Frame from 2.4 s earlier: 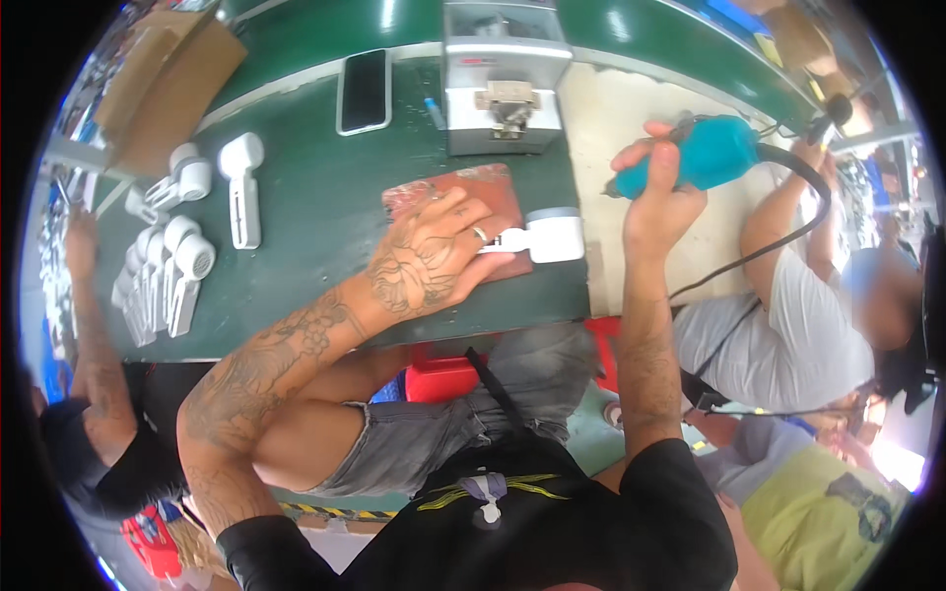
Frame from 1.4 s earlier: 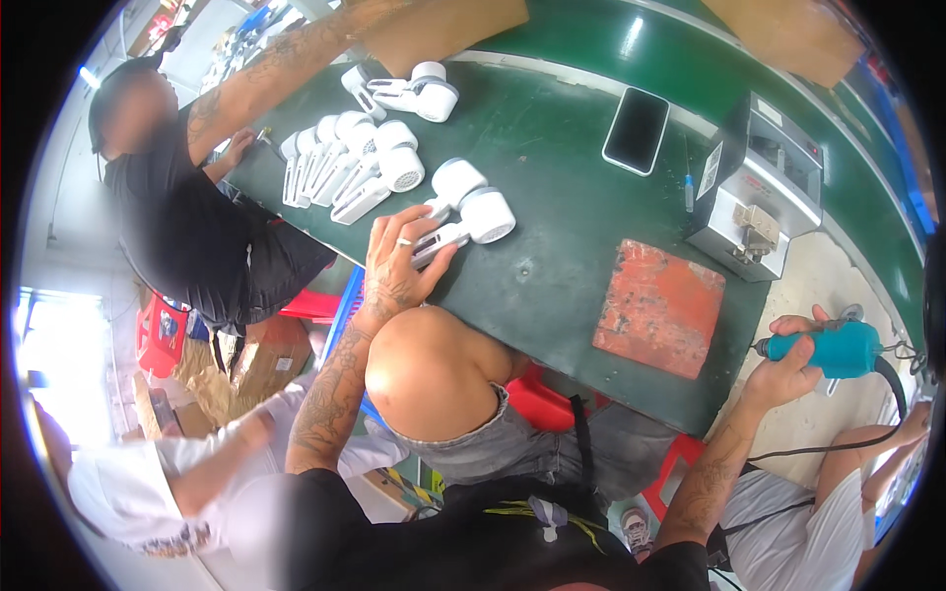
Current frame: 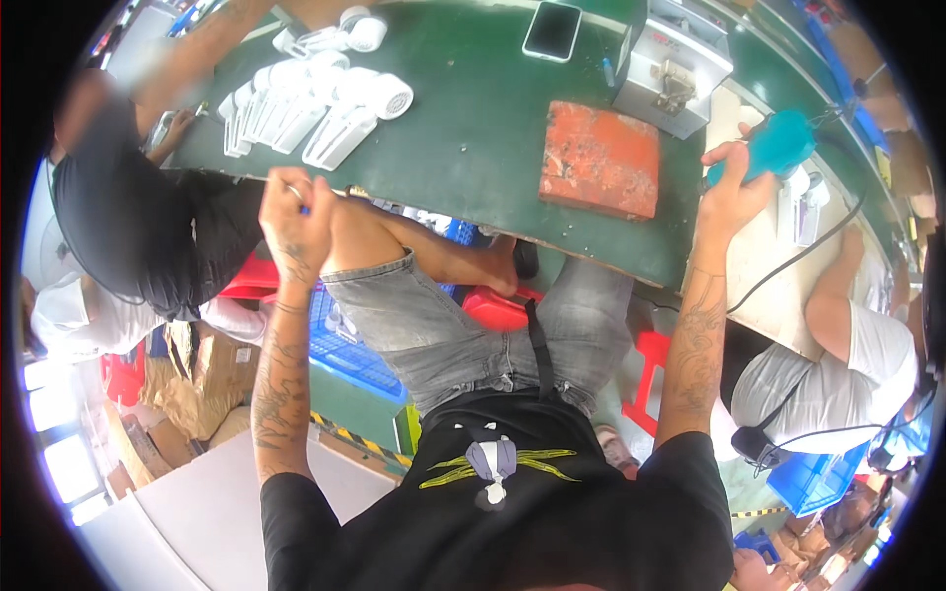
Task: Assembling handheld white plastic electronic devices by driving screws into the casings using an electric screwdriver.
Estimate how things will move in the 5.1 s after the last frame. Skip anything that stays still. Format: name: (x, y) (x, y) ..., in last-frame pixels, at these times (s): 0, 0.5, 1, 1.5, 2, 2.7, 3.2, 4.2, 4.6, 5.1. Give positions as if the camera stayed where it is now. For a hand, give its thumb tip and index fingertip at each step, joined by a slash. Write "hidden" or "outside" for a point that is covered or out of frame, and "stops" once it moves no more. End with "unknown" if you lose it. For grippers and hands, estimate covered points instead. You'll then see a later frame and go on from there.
teal electric screwdriver: (769, 151) (757, 147) (834, 279) (844, 275) (805, 151) (763, 98) (762, 98) (751, 54) (762, 80) (747, 86)
white handheld fan: (789, 204) (789, 204) (796, 201) (763, 184) (659, 163) (654, 168) (650, 168) (662, 172) (667, 155) (663, 158)
left hand: (321, 177)/(311, 202) (545, 165)/(545, 153) (809, 221)/(775, 191) (754, 192)/(746, 175) (640, 171)/(650, 146) (641, 183)/(634, 156) (638, 179)/(632, 154) (656, 179)/(654, 153) (657, 164)/(655, 139) (655, 167)/(653, 140)
right hand: (738, 140)/(743, 128) (722, 144)/(726, 130) (811, 267)/(816, 246) (819, 261)/(831, 245) (792, 144)/(742, 109) (741, 88)/(703, 80) (730, 81)/(693, 80) (717, 30)/(703, 40) (723, 56)/(704, 63) (715, 73)/(698, 86)

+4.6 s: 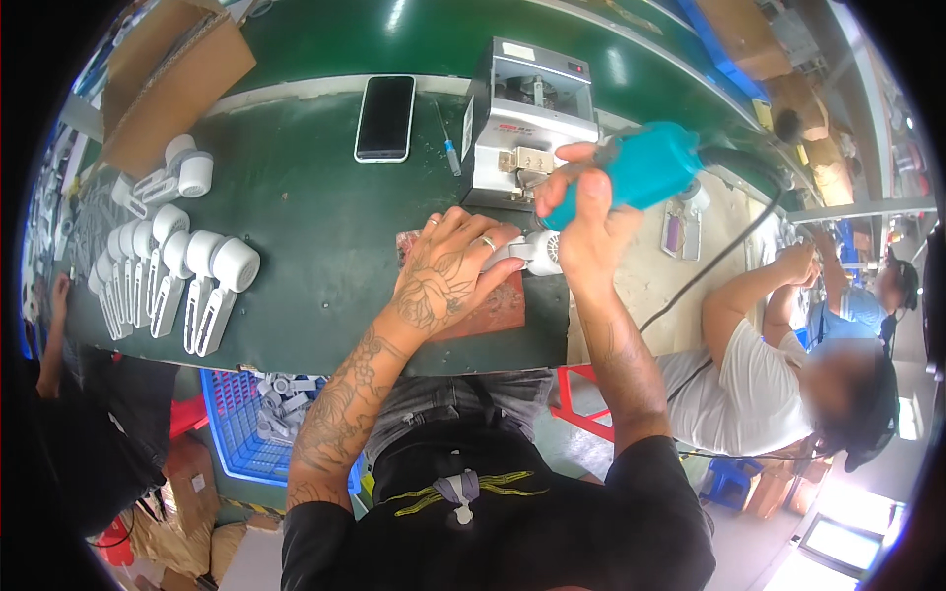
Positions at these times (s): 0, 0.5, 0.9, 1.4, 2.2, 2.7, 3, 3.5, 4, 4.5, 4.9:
teal electric screwdriver: (628, 173) (608, 179) (601, 179) (613, 140) (624, 214) (615, 215) (688, 285) (657, 307) (646, 302) (673, 326) (697, 330)
white handheld fan: (525, 251) (521, 255) (520, 252) (522, 255) (521, 254) (509, 250) (538, 295) (265, 293) (226, 264) (214, 266) (214, 266)
left hand: (516, 265)/(510, 234) (514, 268)/(508, 236) (512, 267)/(506, 234) (501, 257)/(507, 237) (499, 260)/(509, 235) (495, 256)/(502, 228) (492, 317)/(503, 288) (277, 315)/(217, 283) (231, 282)/(171, 264) (358, 259)/(331, 212) (658, 254)/(657, 248)
right hand: (582, 163)/(558, 153) (571, 185)/(551, 180) (556, 181)/(541, 177) (571, 130)/(556, 128) (589, 220)/(561, 200) (562, 224)/(548, 218) (689, 291)/(633, 248) (672, 321)/(615, 278) (649, 315)/(601, 273) (642, 337)/(624, 286) (656, 332)/(662, 297)

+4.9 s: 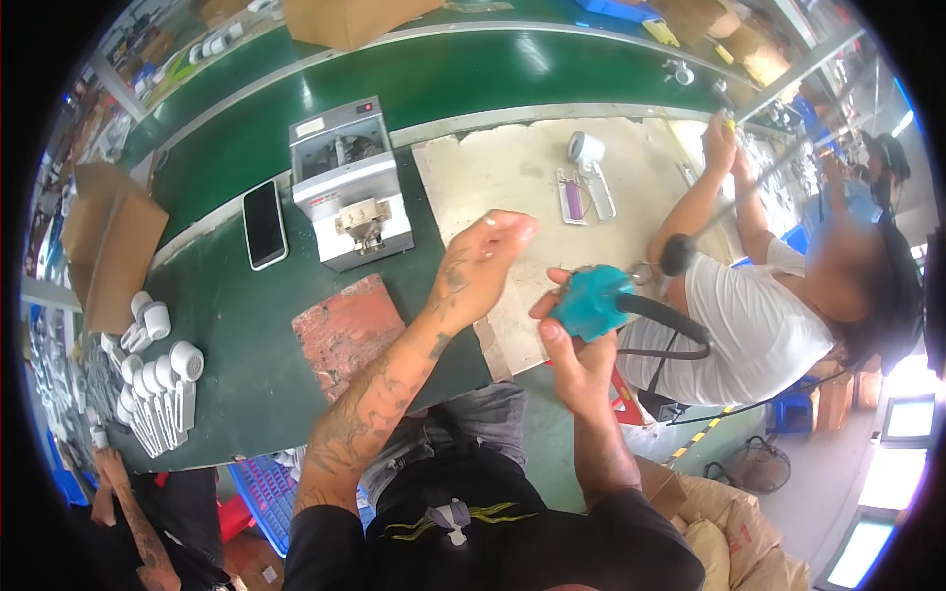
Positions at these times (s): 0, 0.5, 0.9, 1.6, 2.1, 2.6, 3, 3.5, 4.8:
teal electric screwdriver: (591, 303) (448, 223) (424, 254) (424, 254) (424, 254) (424, 254) (424, 254) (424, 254) (436, 243)
white handheld fan: (591, 168) (590, 165) (566, 160) (516, 281) (453, 366) (381, 369) (389, 373) (380, 383) (356, 348)
left hand: (527, 237)/(532, 230) (424, 241)/(418, 203) (400, 299)/(375, 248) (476, 403)/(475, 373) (453, 403)/(449, 368) (395, 390)/(410, 370) (395, 391)/(411, 370) (389, 405)/(406, 380) (356, 370)/(337, 351)
right hand: (541, 324)/(552, 280) (591, 184)/(615, 169) (549, 185)/(571, 166) (524, 283)/(527, 265) (459, 393)/(465, 367) (423, 421)/(421, 387) (419, 416)/(411, 374) (405, 405)/(407, 375) (412, 257)/(439, 209)

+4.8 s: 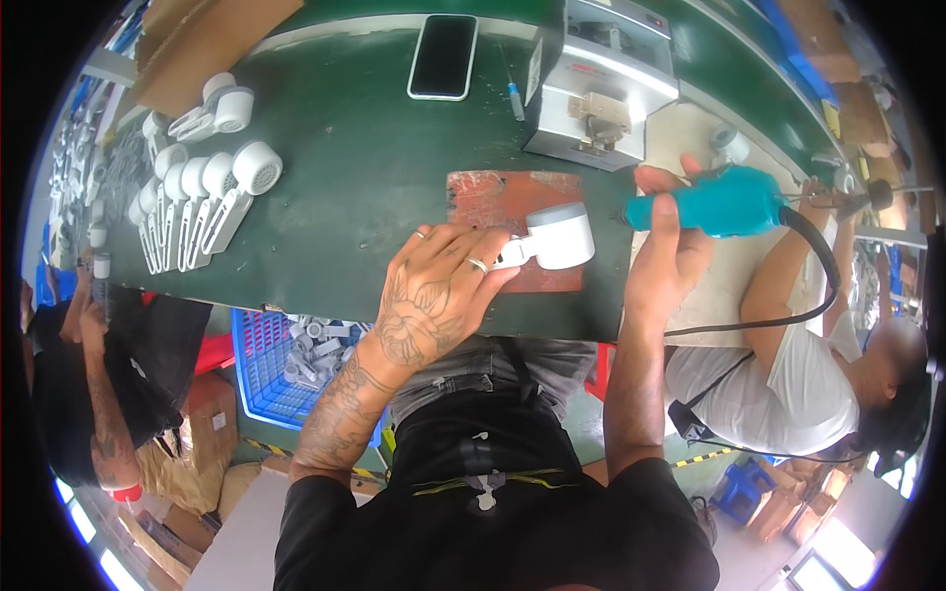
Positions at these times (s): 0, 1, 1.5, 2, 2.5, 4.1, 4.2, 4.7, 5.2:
teal electric screwdriver: (712, 204) (760, 238) (724, 85) (727, 125) (692, 143) (685, 171) (723, 191) (706, 190) (771, 225)
white handheld fan: (529, 245) (586, 227) (580, 210) (581, 211) (577, 216) (531, 197) (566, 199) (574, 209) (585, 226)
left hand: (509, 269)/(500, 238) (567, 242)/(567, 214) (571, 211)/(569, 189) (571, 208)/(571, 188) (570, 212)/(570, 191) (524, 206)/(526, 178) (559, 210)/(557, 184) (568, 216)/(561, 196) (568, 244)/(579, 208)
right hand: (661, 193)/(685, 163) (725, 221)/(698, 155) (674, 59)/(653, 64) (675, 98)/(648, 95) (641, 125)/(623, 127) (654, 156)/(623, 129) (687, 170)/(659, 144) (664, 176)/(633, 167) (766, 196)/(720, 163)

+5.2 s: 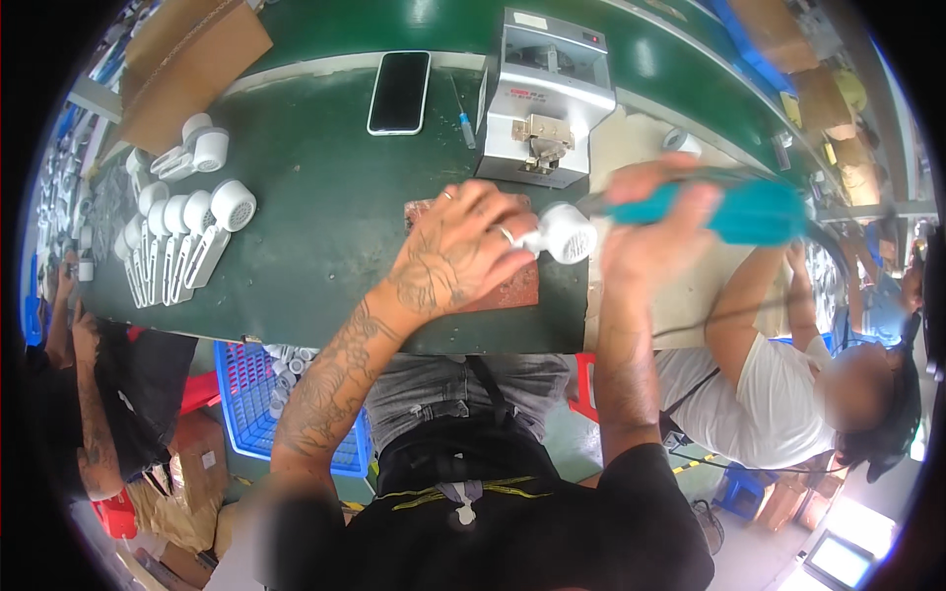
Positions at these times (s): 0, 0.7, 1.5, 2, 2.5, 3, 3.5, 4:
teal electric screwdriver: (712, 210) (687, 158) stops
white handheld fan: (538, 238) (516, 236) (286, 222) (303, 225) (305, 219) (284, 228) (256, 236) (252, 230)
left hand: (524, 257)/(531, 221) (490, 253)/(485, 228) (261, 244)/(316, 232) (313, 290)/(278, 272) (309, 282)/(291, 289) (277, 288)/(259, 291) (264, 258)/(204, 241) (252, 256)/(213, 243)
right hand: (708, 183)/(661, 159) (655, 132)/(647, 128) (655, 131)/(635, 130) (664, 132)/(644, 127) (661, 135)/(652, 125) (663, 135)/(651, 131) (656, 135)/(640, 134) (663, 137)/(638, 141)

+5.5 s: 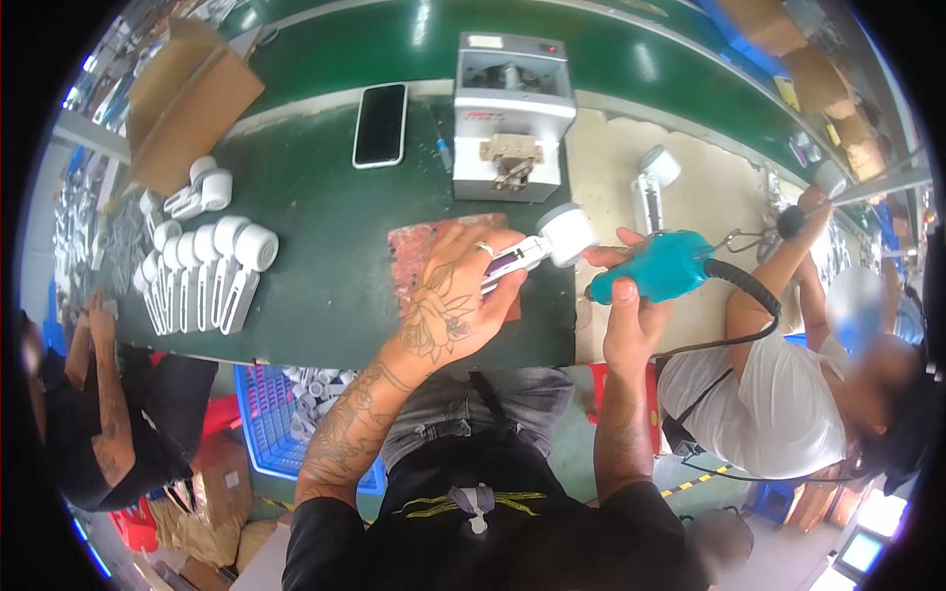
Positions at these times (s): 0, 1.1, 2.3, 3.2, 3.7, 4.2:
teal electric screwdriver: (653, 270) (567, 95) (596, 131) (591, 196) (595, 196) (681, 167)
white handheld fan: (538, 248) (500, 255) (501, 256) (498, 255) (498, 251) (487, 263)
left hand: (514, 272)/(516, 242) (478, 262)/(492, 233) (480, 263)/(485, 235) (481, 264)/(485, 237) (485, 260)/(486, 228) (465, 298)/(449, 271)
right hand: (621, 279)/(633, 233) (525, 93)/(514, 109) (536, 123)/(522, 134) (546, 200)/(530, 185) (540, 202)/(528, 206) (676, 149)/(661, 128)

